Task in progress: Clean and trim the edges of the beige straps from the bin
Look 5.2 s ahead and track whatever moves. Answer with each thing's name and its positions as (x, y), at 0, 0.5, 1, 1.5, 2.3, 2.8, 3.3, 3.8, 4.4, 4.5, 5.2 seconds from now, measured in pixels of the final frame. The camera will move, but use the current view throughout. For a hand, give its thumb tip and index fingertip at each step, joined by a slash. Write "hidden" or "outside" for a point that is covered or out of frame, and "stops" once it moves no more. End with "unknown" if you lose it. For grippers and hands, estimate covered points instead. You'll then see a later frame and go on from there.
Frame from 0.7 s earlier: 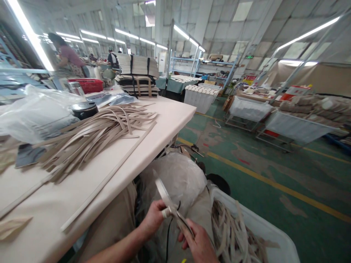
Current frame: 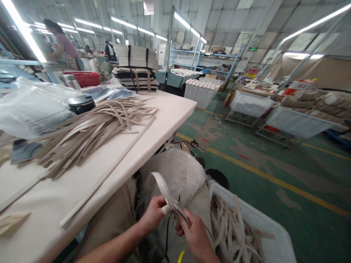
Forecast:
bunch of beige straps: (173, 205) (170, 204) (172, 205) (171, 207) (170, 206) (171, 203) (167, 208) (172, 208) (168, 204) (166, 205) (165, 206)
left hand: (174, 205)/(174, 203) (170, 196)/(170, 193) (158, 183)/(158, 186) (160, 187)/(159, 187) (162, 188)/(161, 187) (166, 192)/(165, 187) (157, 182)/(162, 182) (152, 178)/(155, 177) (154, 180)/(159, 176) (147, 174)/(153, 172) (160, 184)/(161, 182)
right hand: (180, 219)/(178, 225) (177, 215)/(175, 220) (181, 222)/(181, 232) (177, 224)/(173, 223) (176, 222)/(173, 225) (173, 208)/(170, 209) (169, 220)/(170, 228) (196, 233)/(192, 232) (173, 218)/(172, 225) (175, 222)/(174, 228) (167, 216)/(167, 223)

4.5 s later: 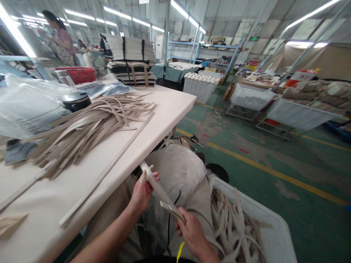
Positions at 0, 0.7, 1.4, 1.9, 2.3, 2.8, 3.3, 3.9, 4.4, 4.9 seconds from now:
left hand: (146, 171)/(153, 168) (160, 181)/(161, 178) (164, 186)/(166, 184) (168, 192)/(171, 190) (171, 194)/(172, 186) (164, 185)/(166, 184) (170, 191)/(172, 189) (156, 178)/(158, 177) (156, 178)/(157, 176) (164, 184)/(166, 186)
right hand: (176, 217)/(175, 223) (168, 211)/(168, 218) (171, 206)/(170, 212) (173, 204)/(171, 210) (174, 203)/(172, 208) (173, 207)/(170, 210) (174, 204)/(170, 206) (185, 223)/(180, 217) (187, 221)/(183, 217) (172, 208)/(171, 211)

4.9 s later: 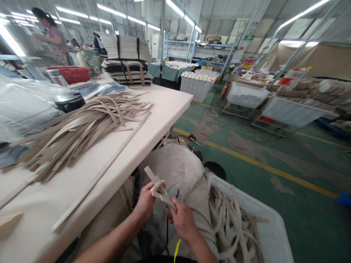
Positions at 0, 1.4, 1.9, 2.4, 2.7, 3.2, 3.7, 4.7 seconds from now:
bunch of beige straps: (166, 198) (173, 203) (176, 198) (177, 203) (177, 204) (184, 204) (188, 203) (191, 203)
left hand: (161, 184)/(163, 186) (163, 184)/(167, 188) (159, 180)/(162, 180) (172, 193)/(175, 195) (166, 187)/(167, 188) (159, 180)/(160, 180) stops
right hand: (169, 207)/(168, 211) (189, 223)/(183, 220) (195, 220)/(192, 221) (184, 214)/(182, 220) (187, 210)/(184, 214) (201, 210)/(195, 211) (210, 211)/(205, 210) (216, 215)/(211, 210)

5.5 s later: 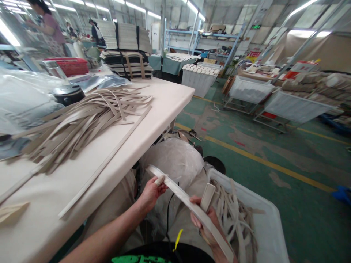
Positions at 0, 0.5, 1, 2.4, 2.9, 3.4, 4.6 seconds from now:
bunch of beige straps: (190, 203) (203, 199) (198, 198) (217, 199) (216, 201) (216, 200) (246, 219)
left hand: (165, 176)/(166, 178) (168, 180)/(171, 181) (182, 200)/(185, 212) (176, 215)/(175, 211) (174, 201)/(177, 192) (171, 197)/(174, 188) (173, 192)/(175, 199)
right hand: (196, 209)/(191, 203) (208, 199)/(203, 200) (202, 190)/(196, 189) (238, 193)/(235, 190) (248, 203)/(244, 197) (246, 202)/(240, 196) (288, 221)/(286, 218)

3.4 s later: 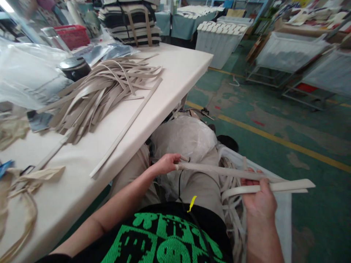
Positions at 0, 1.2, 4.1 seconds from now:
bunch of beige straps: (230, 174) (262, 192) (207, 157)
left hand: (185, 169)/(187, 162) (187, 165)/(189, 171) (169, 140)/(172, 143)
right hand: (263, 177)/(257, 172) (310, 197)/(307, 194) (226, 141)/(223, 140)

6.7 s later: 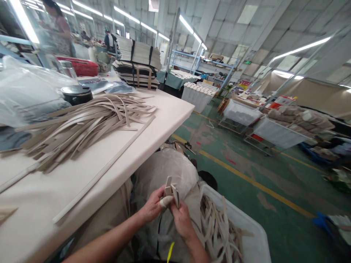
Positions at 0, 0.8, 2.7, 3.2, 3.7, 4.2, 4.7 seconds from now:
bunch of beige straps: (172, 194) (189, 205) (204, 212) (180, 217) (184, 218) (187, 195) (181, 194)
left hand: (171, 197)/(176, 189) (178, 218)/(174, 222) (151, 172)/(154, 172) (149, 171)/(151, 171) (152, 171)/(153, 171) (171, 194)/(171, 196) (177, 214)/(175, 221)
right hand: (169, 198)/(164, 196) (191, 203)/(191, 208) (199, 216)/(192, 218) (141, 196)/(141, 198) (148, 196)/(148, 198) (181, 194)/(177, 191) (182, 187)/(178, 183)

